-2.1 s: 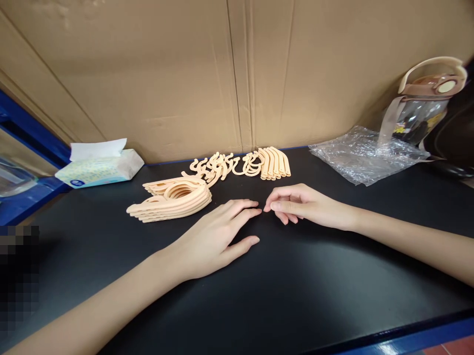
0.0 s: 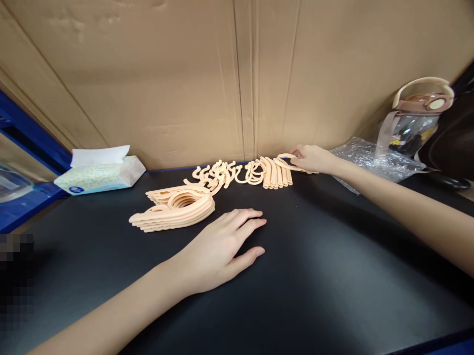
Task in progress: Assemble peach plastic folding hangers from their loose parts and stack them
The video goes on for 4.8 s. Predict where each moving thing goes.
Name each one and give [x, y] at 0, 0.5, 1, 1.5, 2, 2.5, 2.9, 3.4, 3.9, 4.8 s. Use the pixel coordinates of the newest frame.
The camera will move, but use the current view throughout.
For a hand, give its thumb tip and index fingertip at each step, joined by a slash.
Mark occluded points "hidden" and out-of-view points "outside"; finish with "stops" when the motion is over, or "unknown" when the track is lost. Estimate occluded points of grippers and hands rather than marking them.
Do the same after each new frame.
long curved peach hanger arm: [298, 168] [310, 162] [282, 217] [280, 228] [264, 211] [268, 218] stops
long curved peach hanger arm: [290, 157] [292, 150] [270, 206] [266, 209] [269, 205] [268, 210] [265, 209] stops
left hand: [261, 251]/[268, 227] [261, 250]/[269, 227] [245, 220]/[248, 212] [247, 225]/[247, 223] [242, 222]/[246, 215] [245, 222]/[247, 211] [244, 221]/[243, 213] stops
right hand: [290, 163]/[290, 158] [292, 159]/[291, 151] [270, 224]/[257, 213] [269, 230]/[270, 211] [271, 220]/[273, 209] [279, 224]/[272, 210] [282, 217]/[284, 216] [279, 216]/[285, 217] [243, 173]/[241, 171] [217, 167]/[219, 170]

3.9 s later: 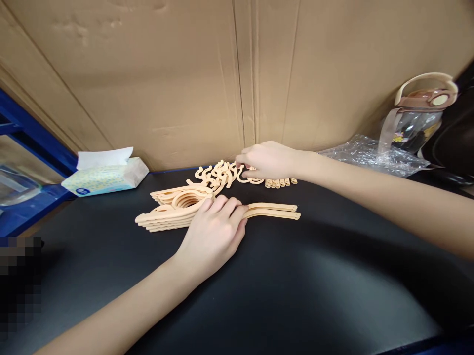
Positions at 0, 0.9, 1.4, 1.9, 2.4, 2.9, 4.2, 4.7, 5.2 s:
long curved peach hanger arm: [268, 213] [268, 213] [270, 213] [261, 214] [254, 215] [269, 215] stops
long curved peach hanger arm: [268, 206] [266, 206] [267, 204] [263, 207] [252, 208] [266, 207] stops
wavy peach hanger end piece: hidden hidden [260, 159] [271, 278] [258, 251] [258, 251] [264, 250] [262, 244] [260, 243]
wavy peach hanger end piece: hidden hidden hidden hidden hidden [213, 184] [267, 237] [267, 233] [267, 231]
left hand: [245, 217]/[246, 211] [245, 219]/[248, 211] [242, 218]/[251, 207] [245, 218]/[249, 211] [245, 217]/[249, 213] [245, 218]/[250, 212] [268, 248]/[277, 236] [256, 240]/[276, 234] [254, 241]/[271, 235]
right hand: [246, 172]/[243, 170] [219, 166]/[221, 170] [262, 157]/[269, 158] [278, 245]/[284, 250] [256, 209]/[267, 213] [217, 185]/[223, 184] [289, 237]/[287, 236] [288, 237]/[284, 238] [287, 238]/[280, 234]

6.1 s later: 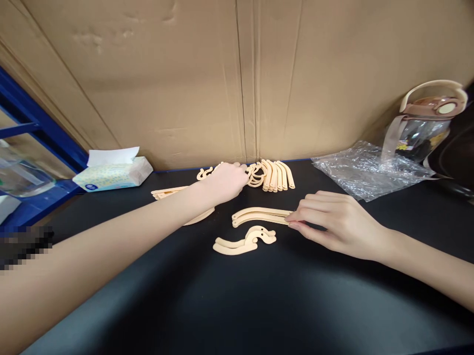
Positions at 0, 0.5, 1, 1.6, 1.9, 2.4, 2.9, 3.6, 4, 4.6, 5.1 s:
peach hanger hook: [250, 172] [260, 173] [304, 262] [299, 290] [295, 277] [293, 257] [293, 257] [293, 257] [293, 257] [292, 259] [317, 231]
left hand: [239, 181]/[238, 183] [251, 178]/[248, 179] [280, 275]/[290, 259] [283, 300]/[288, 294] [272, 264]/[280, 248] [253, 229]/[260, 220] [246, 222]/[258, 212] [256, 224]/[251, 202] [243, 208]/[250, 204] [240, 200]/[251, 208] [245, 207]/[246, 212]
right hand: [295, 224]/[291, 225] [298, 207]/[296, 213] [293, 233]/[278, 224] [288, 243]/[280, 246] [295, 237]/[281, 239] [289, 223]/[281, 223] [286, 225]/[279, 223] [294, 206]/[288, 202] [298, 203]/[290, 201] [299, 230]/[291, 235] [297, 226]/[298, 230]

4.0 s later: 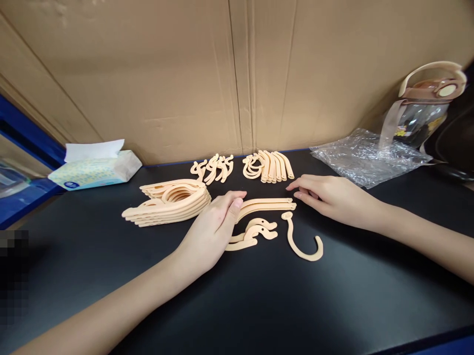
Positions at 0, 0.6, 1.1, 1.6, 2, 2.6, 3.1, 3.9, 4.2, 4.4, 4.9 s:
long curved peach hanger arm: [264, 207] [264, 207] [264, 207] [264, 208] [265, 208] [266, 211] [268, 211] [261, 230] [252, 232] [246, 244] [248, 215]
peach hanger hook: [296, 250] [296, 250] [322, 220] [307, 171] [305, 171] stops
left hand: [242, 199]/[248, 196] [238, 191]/[250, 200] [244, 199]/[245, 204] [249, 214]/[244, 215] [247, 215]/[244, 214] [248, 215]/[246, 218] [248, 213]/[245, 216] [247, 195]/[252, 200] [241, 194]/[249, 202] [243, 199]/[249, 210] [252, 216]/[260, 209]
right hand: [299, 193]/[290, 191] [302, 220]/[293, 226] [301, 216]/[302, 220] [290, 189]/[296, 196] [288, 192]/[294, 197] [287, 194]/[291, 198] [287, 196]/[290, 199] stops

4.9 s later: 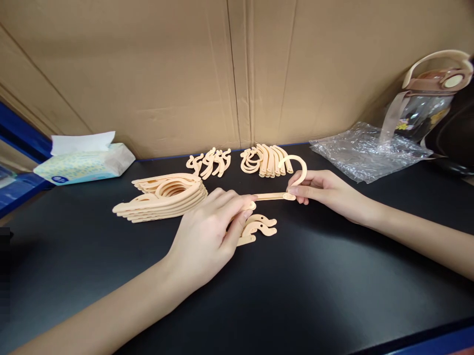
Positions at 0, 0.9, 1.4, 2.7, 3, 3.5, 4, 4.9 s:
long curved peach hanger arm: [244, 210] [224, 259] [230, 266] [245, 221] [246, 222] [248, 224] [253, 228] [258, 232]
peach hanger hook: [304, 168] [304, 168] [303, 169] [281, 184] [282, 181] [280, 182] [279, 186] [276, 188]
left hand: [249, 211]/[257, 204] [261, 213]/[262, 215] [264, 220]/[257, 228] [246, 228]/[249, 219] [247, 230]/[250, 219] [247, 232]/[252, 222] [250, 233]/[259, 222] [251, 238]/[261, 223]
right hand: [287, 193]/[291, 197] [286, 194]/[290, 198] [287, 193]/[290, 198] [270, 209]/[273, 206] [271, 202]/[275, 204] [272, 201]/[268, 190] [272, 205]/[270, 196] [271, 209]/[273, 202]

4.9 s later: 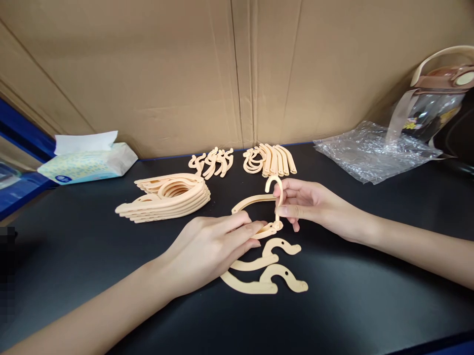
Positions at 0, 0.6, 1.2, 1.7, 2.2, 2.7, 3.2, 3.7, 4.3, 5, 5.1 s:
long curved peach hanger arm: [261, 234] [262, 233] [261, 233] [261, 233] [257, 234] [255, 231] [236, 219] [211, 246] stops
long curved peach hanger arm: [258, 198] [258, 198] [258, 198] [258, 198] [258, 198] [258, 198] [268, 199] [268, 205] [269, 205] [270, 207] [271, 209]
peach hanger hook: [281, 189] [283, 189] [285, 191] [287, 192] [289, 192] [289, 190] [250, 174] [244, 178] [241, 180] stops
left hand: [255, 240]/[265, 225] [256, 242]/[263, 226] [257, 242]/[259, 225] [257, 243]/[261, 226] [253, 239]/[262, 217] [249, 235]/[263, 217] [245, 221]/[247, 203] [245, 207]/[243, 220] [244, 208]/[243, 218] [243, 203]/[244, 215] [243, 203]/[243, 216]
right hand: [275, 211]/[277, 204] [274, 211]/[281, 204] [273, 212]/[286, 206] [273, 214]/[288, 210] [273, 213]/[295, 207] [273, 212]/[290, 210] [281, 203]/[262, 201] [276, 206]/[268, 207] [278, 203]/[272, 209] [275, 209]/[272, 212] [274, 214]/[272, 216]

